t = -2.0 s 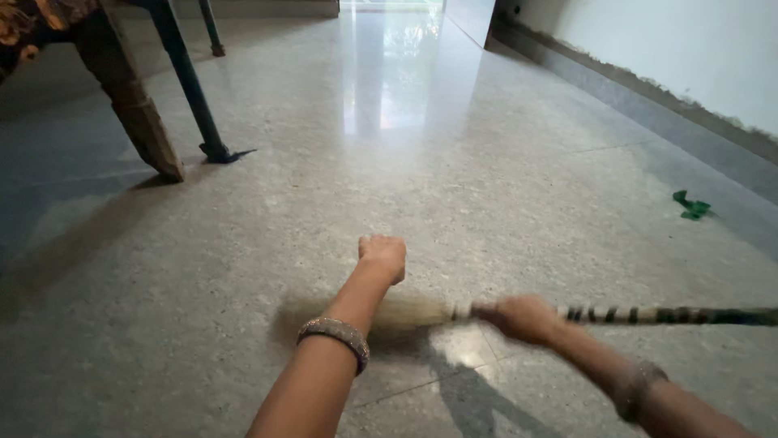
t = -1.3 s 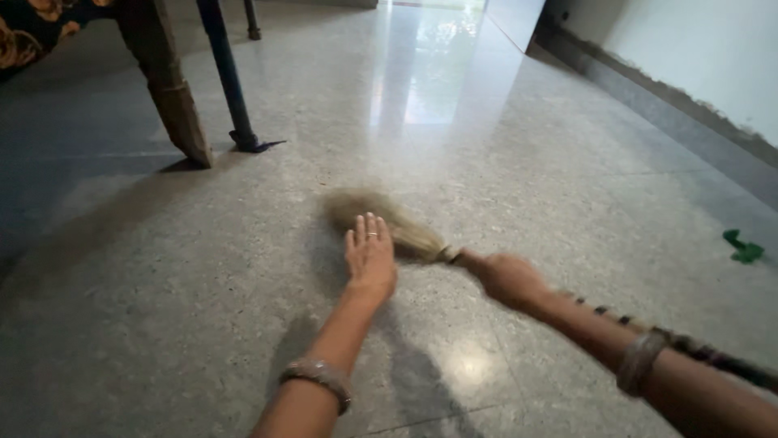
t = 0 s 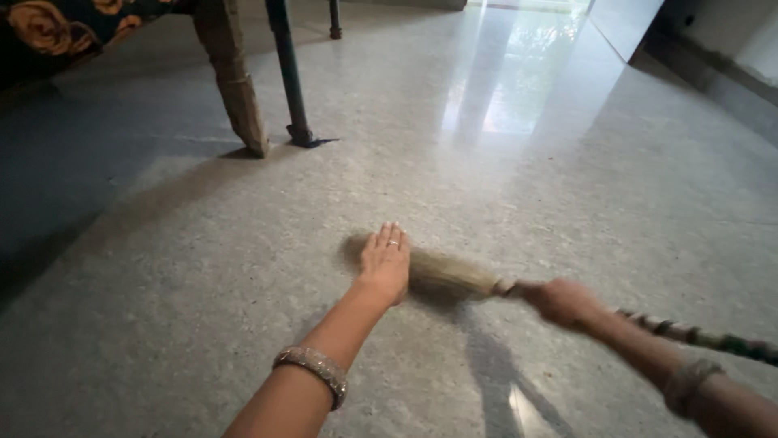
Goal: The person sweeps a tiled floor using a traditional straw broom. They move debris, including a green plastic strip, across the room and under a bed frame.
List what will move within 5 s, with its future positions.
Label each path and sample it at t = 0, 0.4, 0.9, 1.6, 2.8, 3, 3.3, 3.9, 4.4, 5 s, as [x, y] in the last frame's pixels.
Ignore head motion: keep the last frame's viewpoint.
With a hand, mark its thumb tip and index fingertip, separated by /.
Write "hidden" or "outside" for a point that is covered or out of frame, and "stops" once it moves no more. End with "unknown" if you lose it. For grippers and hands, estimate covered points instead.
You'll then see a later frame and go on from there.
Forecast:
straw broom with striped handle: [504, 290] [605, 384] outside outside outside outside [770, 306] outside [752, 266] outside
left hand: [394, 274]/[399, 229] [497, 282]/[512, 241] [601, 288]/[630, 246] [703, 295]/[714, 265] [687, 309]/[712, 286] [630, 285]/[652, 263] [634, 274]/[663, 251] [656, 276]/[670, 247] [643, 268]/[659, 241] [631, 251]/[654, 221]
right hand: [520, 295]/[510, 287] [639, 377]/[618, 362] outside/[759, 432] outside outside [707, 424]/[726, 437] [752, 337]/[751, 341] outside [755, 295]/[747, 304] outside

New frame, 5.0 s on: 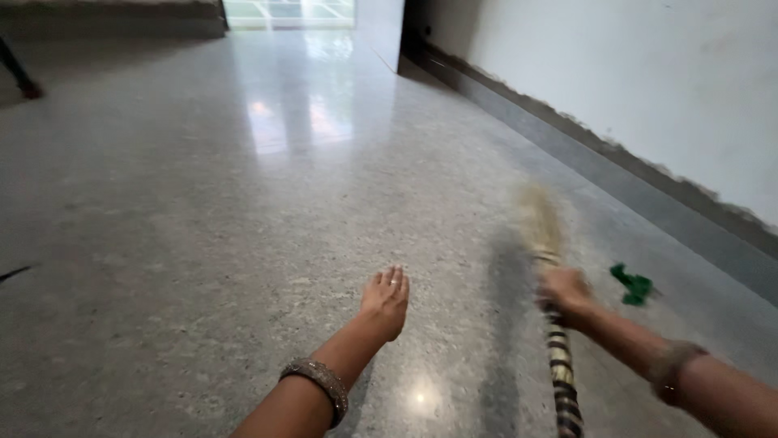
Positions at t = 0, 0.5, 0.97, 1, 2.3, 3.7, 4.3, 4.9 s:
straw broom with striped handle: [548, 260] [525, 256] [497, 260] [502, 255] [639, 266] [582, 227] [578, 233] [596, 216]
green plastic strip: [632, 285] [444, 188] [352, 158] stops
left hand: [390, 319]/[404, 273] [440, 297]/[447, 264] [471, 265]/[474, 233] [473, 265]/[475, 233] [573, 279]/[584, 251] [492, 230]/[489, 208] [433, 226]/[435, 201] [443, 210]/[447, 187]
right hand: [545, 278]/[541, 288] [532, 274]/[529, 282] [502, 270]/[495, 262] [509, 265]/[504, 255] [643, 286]/[644, 280] [564, 240]/[560, 248] [562, 227]/[559, 237] [557, 211]/[557, 218]

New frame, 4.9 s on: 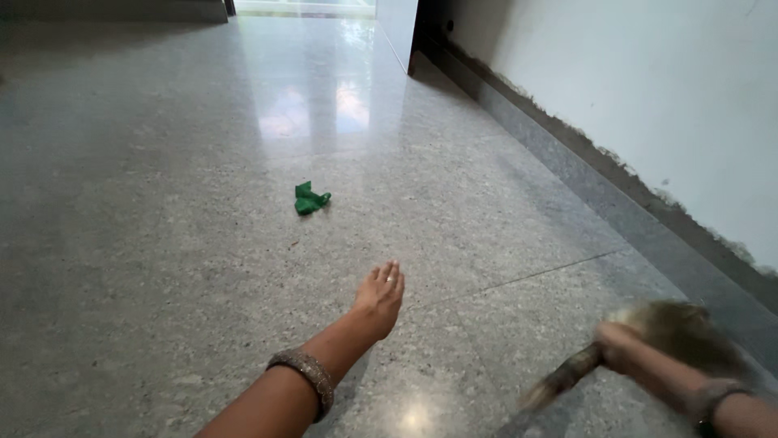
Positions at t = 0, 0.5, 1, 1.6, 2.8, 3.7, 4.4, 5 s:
straw broom with striped handle: [611, 331] [608, 267] [589, 250] [497, 256] [387, 225] [321, 221] [470, 299] [457, 250]
left hand: [390, 304]/[401, 270] [398, 298]/[411, 263] [416, 289]/[425, 258] [351, 301]/[361, 268] [285, 270]/[294, 240] [245, 286]/[250, 238] [335, 235]/[345, 195] [387, 203]/[386, 175]
right hand: [557, 311]/[556, 320] [569, 267]/[567, 276] [565, 250]/[562, 262] [488, 260]/[486, 270] [409, 237]/[415, 236] [339, 229]/[346, 232] [482, 268]/[480, 268] [475, 242]/[482, 242]

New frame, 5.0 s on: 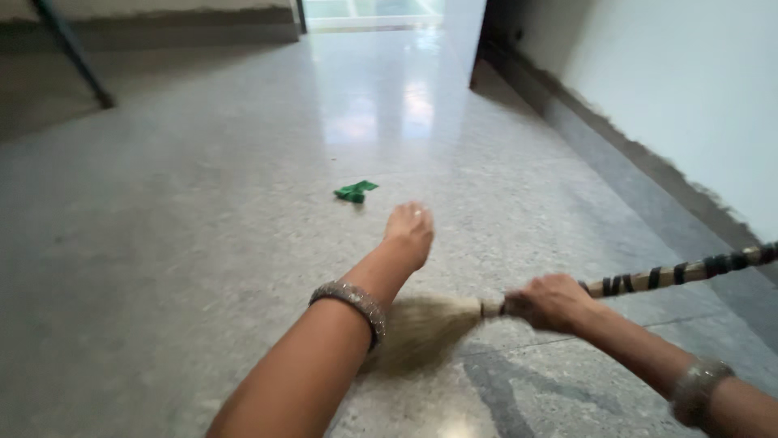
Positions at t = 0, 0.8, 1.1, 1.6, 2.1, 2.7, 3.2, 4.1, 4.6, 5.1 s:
straw broom with striped handle: [490, 308] [389, 208] [406, 196] [460, 187] [508, 181] [536, 175] [492, 219] [588, 202] [545, 184] [521, 200]
green plastic strip: [355, 191] [355, 191] [355, 191] [355, 191] [392, 130] [402, 133] stops
left hand: [417, 247]/[420, 216] [379, 174]/[377, 148] [395, 183]/[388, 158] [356, 193]/[355, 171] [373, 201]/[379, 182] [412, 195]/[420, 175] [421, 205]/[431, 183] [434, 194]/[445, 173] [423, 205]/[432, 183] [394, 198]/[400, 177]
right hand: [510, 303]/[520, 303] [413, 210]/[420, 217] [418, 201]/[422, 205] [475, 193]/[486, 195] [524, 188]/[525, 184] [546, 183]/[554, 194] [496, 225]/[492, 232] [580, 192]/[581, 197] [538, 186]/[534, 190] [509, 200]/[509, 205]

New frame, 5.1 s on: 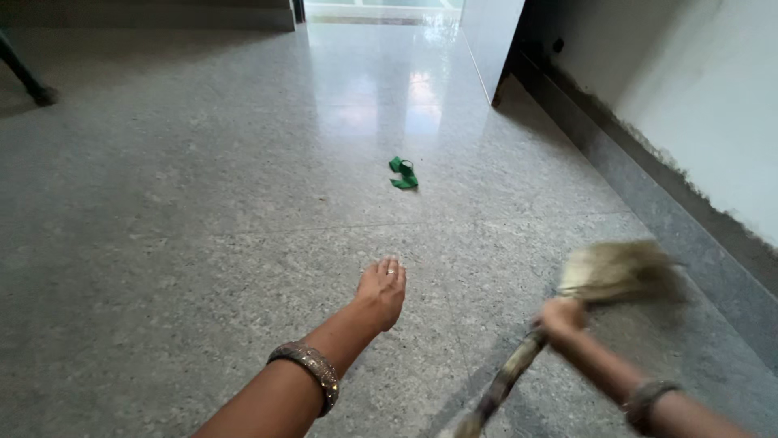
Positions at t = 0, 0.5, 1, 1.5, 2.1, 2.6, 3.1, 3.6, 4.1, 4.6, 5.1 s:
straw broom with striped handle: [566, 298] [492, 297] [376, 298] [322, 283] [213, 411] [98, 417] [123, 369] [120, 320] [58, 303] outside outside
green plastic strip: [404, 174] [395, 167] [382, 169] stops
left hand: [391, 296]/[401, 262] [322, 301]/[335, 261] [279, 295]/[286, 255] [248, 293]/[255, 254] [128, 326]/[137, 276] [48, 319]/[55, 259] outside/[3, 276] [40, 315]/[30, 262] outside outside outside
right hand: [549, 295]/[548, 301] [480, 284]/[477, 289] [396, 326]/[387, 306] [356, 300]/[351, 290] [259, 381]/[241, 375] [162, 381]/[131, 383] [170, 340]/[152, 343] [179, 300]/[151, 301] [109, 297]/[89, 296] [46, 312]/[39, 309] outside

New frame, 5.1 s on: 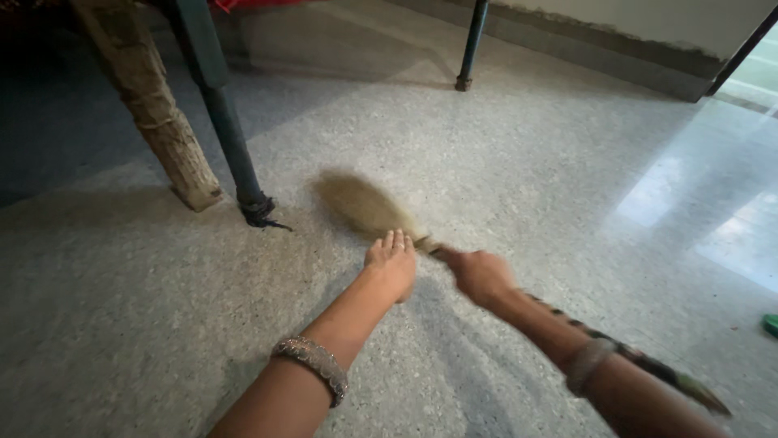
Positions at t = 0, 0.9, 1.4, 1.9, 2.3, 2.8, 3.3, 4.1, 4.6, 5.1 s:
straw broom with striped handle: [429, 247] [636, 261] outside outside outside outside outside outside outside outside
green plastic strip: [771, 325] [771, 325] [771, 325] [771, 325] [771, 325] outside outside outside outside outside
left hand: [399, 277]/[404, 234] [509, 286]/[521, 235] [656, 315]/[673, 271] [755, 330]/[764, 291] outside outside outside outside outside outside
right hand: [459, 266]/[442, 250] [656, 280]/[638, 269] outside outside outside outside outside outside outside outside

